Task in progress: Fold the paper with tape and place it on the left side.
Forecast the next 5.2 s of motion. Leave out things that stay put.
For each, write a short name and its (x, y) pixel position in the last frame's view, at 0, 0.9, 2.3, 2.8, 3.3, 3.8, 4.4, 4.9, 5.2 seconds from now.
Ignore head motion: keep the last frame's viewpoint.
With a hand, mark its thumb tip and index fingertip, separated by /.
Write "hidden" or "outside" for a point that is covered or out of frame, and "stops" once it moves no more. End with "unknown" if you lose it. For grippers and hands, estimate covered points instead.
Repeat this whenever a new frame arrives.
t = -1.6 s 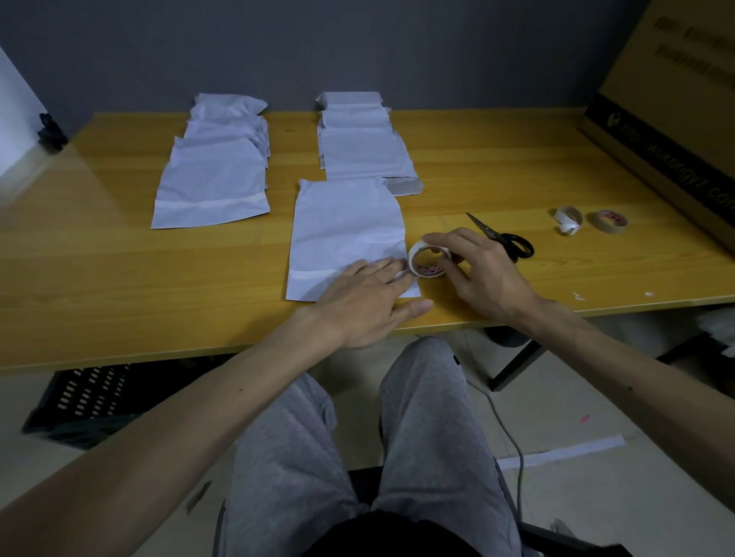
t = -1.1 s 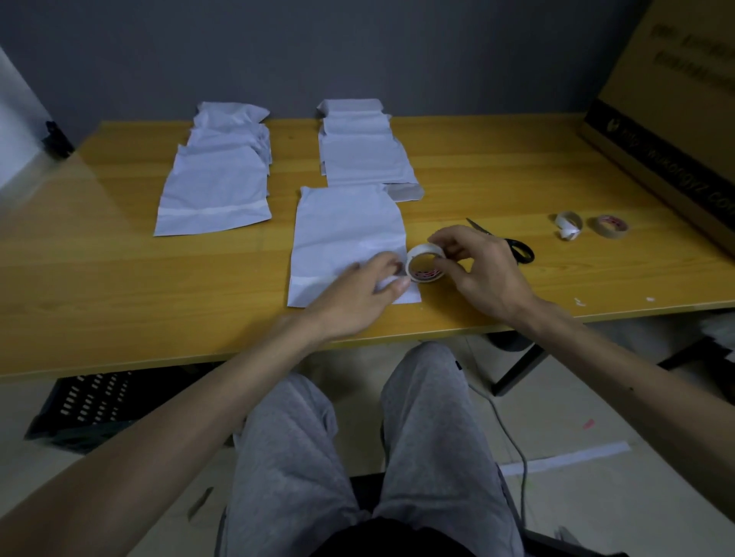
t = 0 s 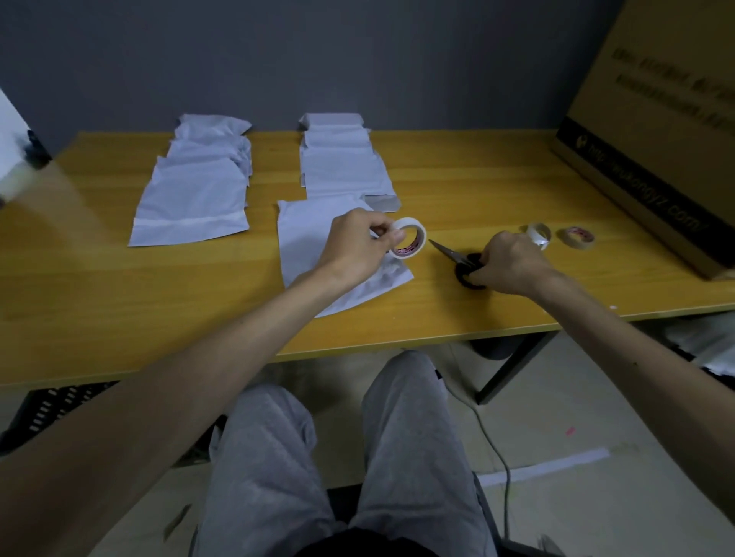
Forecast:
white tape roll: (405, 238) (406, 229) (404, 229) (381, 244) (370, 257) (392, 236) (427, 259) stops
black-handled scissors: (462, 263) (452, 268) (437, 262) (442, 266) (462, 264) (447, 258) (451, 257) (455, 255) (457, 255)
left hand: (402, 229)/(401, 236) (402, 219)/(399, 229) (402, 219)/(397, 227) (372, 239)/(372, 255) (361, 255)/(362, 265) (382, 232)/(382, 239) (398, 271)/(398, 247) (402, 277)/(396, 275) (408, 268)/(405, 268)
right hand: (473, 273)/(491, 276) (447, 277)/(478, 275) (434, 278)/(459, 269) (439, 277)/(465, 273) (461, 270)/(477, 276) (461, 259)/(469, 260) (429, 252)/(438, 254) (438, 247)/(437, 252) (407, 272)/(420, 270)

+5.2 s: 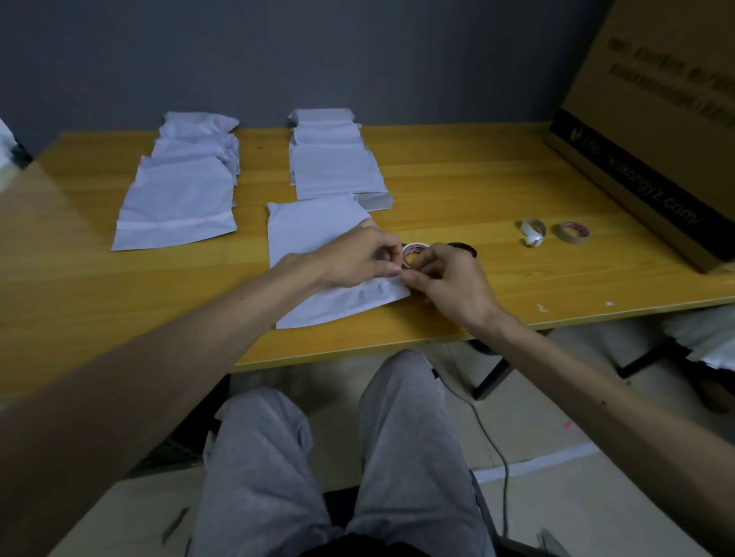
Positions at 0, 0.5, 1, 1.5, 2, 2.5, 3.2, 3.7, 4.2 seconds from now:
left hand: (400, 268)/(397, 268) (400, 270)/(402, 249) (398, 268)/(399, 252) (398, 270)/(395, 256) (394, 267)/(397, 260) (396, 267)/(397, 270) (385, 269)/(391, 246) (310, 290)/(315, 260) (296, 291)/(304, 263)
right hand: (399, 272)/(412, 270) (404, 277)/(408, 269) (410, 274)/(402, 266) (408, 270)/(402, 263) (401, 271)/(401, 276) (403, 273)/(401, 281) (405, 281)/(405, 294) (353, 261)/(360, 254) (326, 282)/(327, 255)

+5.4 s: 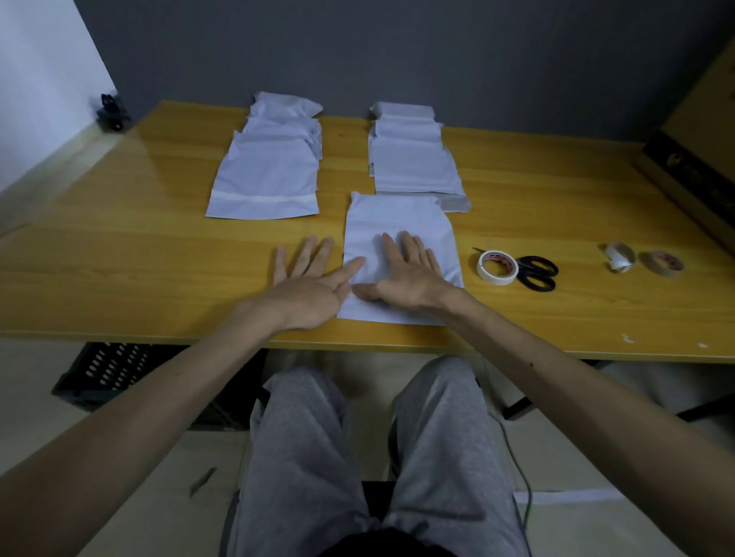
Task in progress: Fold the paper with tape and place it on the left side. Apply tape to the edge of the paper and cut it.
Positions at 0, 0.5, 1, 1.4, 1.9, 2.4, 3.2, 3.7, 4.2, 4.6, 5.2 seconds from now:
white paper mailer bag: (400, 256) (399, 256) (402, 255) (404, 257) (399, 259) (380, 262) (382, 266) (383, 265) (384, 266) (388, 262) (387, 270)
left hand: (349, 280)/(361, 255) (343, 277)/(359, 254) (345, 277)/(359, 252) (344, 277)/(360, 253) (340, 280)/(354, 257) (357, 278)/(387, 250) (387, 293)/(398, 266) (388, 294)/(400, 267) (389, 294)/(400, 266) (396, 282)/(400, 261) (348, 222)/(331, 221)
right hand: (352, 284)/(384, 230) (366, 286)/(401, 229) (390, 288)/(413, 235) (413, 290)/(433, 238) (413, 291)/(423, 234) (391, 293)/(397, 244) (409, 303)/(408, 249) (438, 311)/(431, 249) (437, 311)/(431, 252) (450, 281)/(439, 249) (419, 226)/(428, 225)

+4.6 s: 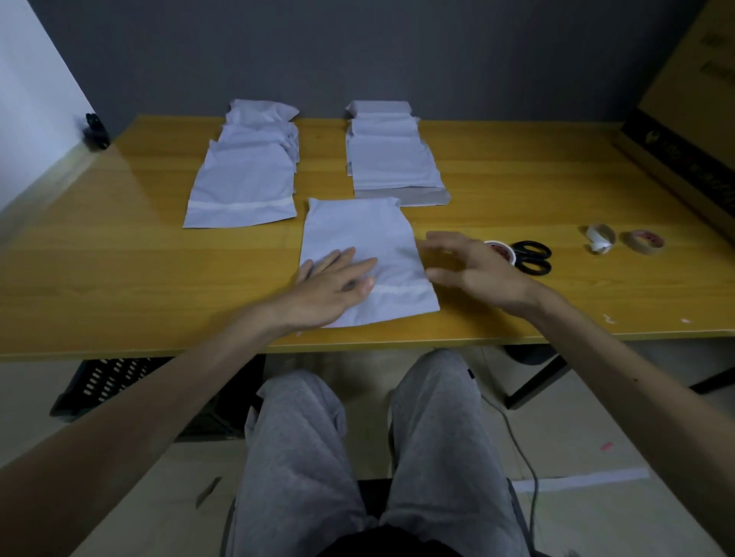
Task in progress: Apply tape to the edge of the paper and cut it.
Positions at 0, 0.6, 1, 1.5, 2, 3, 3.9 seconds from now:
white paper mailer bag: (363, 260) (366, 267) (364, 275) (315, 251) (236, 211) (232, 217) (232, 217)
left hand: (373, 279)/(378, 258) (325, 222)/(307, 223) (321, 223)/(314, 216) (267, 185)/(261, 176) (197, 158)/(199, 151) (326, 187)/(328, 177) (371, 212)/(364, 220)
right hand: (427, 274)/(415, 243) (396, 221)/(405, 220) (396, 227)/(396, 225) (360, 180)/(356, 178) (288, 163)/(278, 164) (393, 187)/(385, 185) (415, 216)/(421, 211)

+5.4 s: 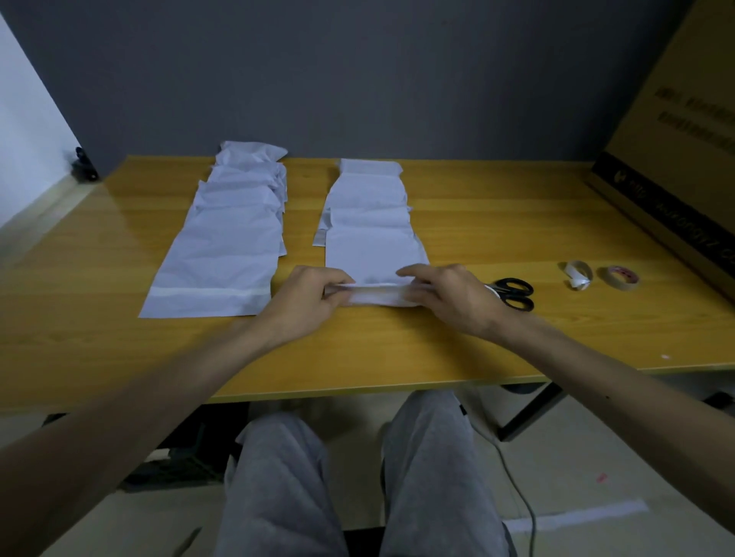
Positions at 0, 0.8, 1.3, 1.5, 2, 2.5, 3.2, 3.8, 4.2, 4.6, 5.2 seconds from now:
white paper mailer bag: (373, 255) (375, 255) (374, 258) (375, 259) (373, 259) (374, 263) (374, 266) (373, 267) (374, 269) stops
left hand: (348, 290)/(354, 281) (348, 283)/(349, 276) (341, 295)/(339, 277) (344, 299)/(344, 275) (364, 291)/(368, 269) (367, 305)/(365, 273) (363, 308)/(361, 276) (350, 309)/(361, 264) (359, 310)/(359, 279) (354, 315)/(354, 282) (352, 314)/(353, 282)
right hand: (409, 288)/(397, 269) (420, 298)/(419, 270) (422, 296)/(418, 275) (419, 303)/(415, 281) (384, 294)/(381, 266) (381, 304)/(382, 270) (371, 310)/(376, 273) (366, 313)/(376, 272) (366, 313)/(377, 273) (372, 318)/(380, 279) (426, 319)/(431, 277)

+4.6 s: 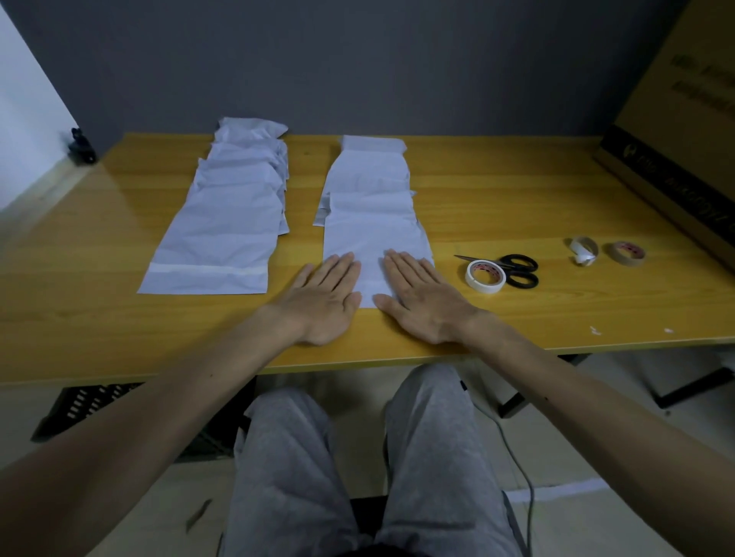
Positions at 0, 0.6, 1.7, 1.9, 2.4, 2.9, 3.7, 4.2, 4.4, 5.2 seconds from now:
white tape roll: (485, 276) (498, 275) (503, 275) (503, 275) (503, 275) (503, 275) (501, 275) (448, 270) (416, 266) (389, 267)
left hand: (359, 290)/(358, 258) (356, 290)/(357, 258) (353, 289)/(353, 257) (337, 292)/(335, 260) (369, 291)/(368, 259) (370, 294)/(367, 261) (374, 278)/(375, 245) (411, 278)/(420, 249) (405, 271)/(409, 259) (367, 266)/(370, 262)
right hand: (376, 294)/(384, 255) (431, 294)/(435, 253) (380, 289)/(383, 254) (384, 290)/(386, 253) (382, 290)/(386, 253) (402, 297)/(407, 256) (503, 288)/(497, 265) (434, 272)/(429, 265) (407, 266)/(406, 271) (400, 272)/(395, 267)

